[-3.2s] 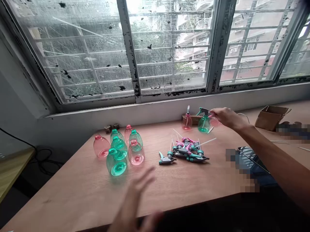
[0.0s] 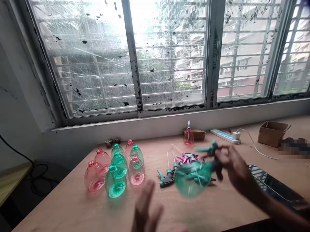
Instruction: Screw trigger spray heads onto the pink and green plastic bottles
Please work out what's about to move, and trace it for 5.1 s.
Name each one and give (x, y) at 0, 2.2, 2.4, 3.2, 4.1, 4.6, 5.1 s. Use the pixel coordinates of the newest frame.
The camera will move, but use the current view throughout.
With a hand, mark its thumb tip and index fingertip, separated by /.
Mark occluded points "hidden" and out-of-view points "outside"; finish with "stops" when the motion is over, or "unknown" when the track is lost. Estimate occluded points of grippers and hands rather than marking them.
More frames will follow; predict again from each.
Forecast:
green plastic bottle: (193, 179) hidden hidden (94, 193) stops
pink plastic bottle: (188, 137) (188, 137) (188, 137) (157, 169) hidden hidden (146, 222)
pink trigger spray head: (189, 125) (189, 125) (189, 125) (174, 144) hidden hidden hidden
right hand: (217, 152)/(214, 154) (189, 178)/(183, 164) (183, 149)/(181, 139) (168, 143)/(166, 142) unknown

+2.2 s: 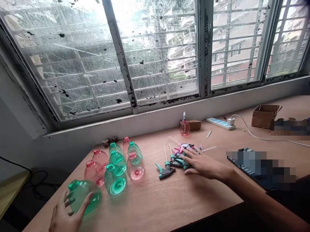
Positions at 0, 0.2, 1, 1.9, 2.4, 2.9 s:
pink plastic bottle: (185, 129) (185, 129) (152, 164) hidden hidden (145, 214)
pink trigger spray head: (185, 116) (185, 116) (167, 138) hidden hidden hidden
right hand: (185, 168)/(179, 155) (178, 141)/(176, 132) (162, 137)/(160, 136) unknown

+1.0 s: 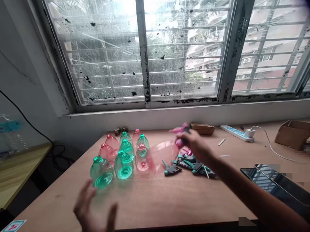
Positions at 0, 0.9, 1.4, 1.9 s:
pink plastic bottle: (162, 157) hidden hidden (151, 201)

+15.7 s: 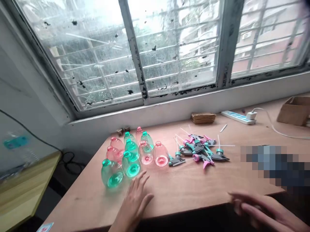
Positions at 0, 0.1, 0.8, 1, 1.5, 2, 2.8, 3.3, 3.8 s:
pink plastic bottle: (161, 155) (161, 155) (161, 155) (161, 155) (161, 155) (162, 154) (162, 178) (158, 174) (160, 174)
pink trigger spray head: (205, 160) (205, 160) (205, 160) (205, 160) (205, 160) (205, 160) (206, 169) (216, 170) (217, 172)
left hand: (150, 191)/(150, 175) (151, 190)/(152, 173) (161, 195)/(161, 176) (161, 194)/(161, 175) (155, 187)/(151, 168) (165, 152)/(159, 143) (166, 189)/(154, 169) (156, 183)/(145, 166) (157, 185)/(153, 167)

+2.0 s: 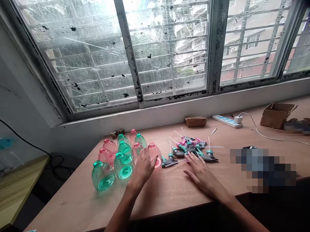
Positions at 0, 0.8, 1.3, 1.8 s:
pink plastic bottle: (155, 156) (154, 180) (150, 175) (152, 175)
pink trigger spray head: (196, 157) (195, 169) (204, 168) (204, 169)
left hand: (157, 154)/(152, 146) (157, 190)/(146, 171) (148, 185)/(137, 167) (148, 186)/(145, 168)
right hand: (185, 170)/(184, 156) (188, 169)/(193, 162) (197, 161)/(198, 162) (197, 166)/(202, 168)

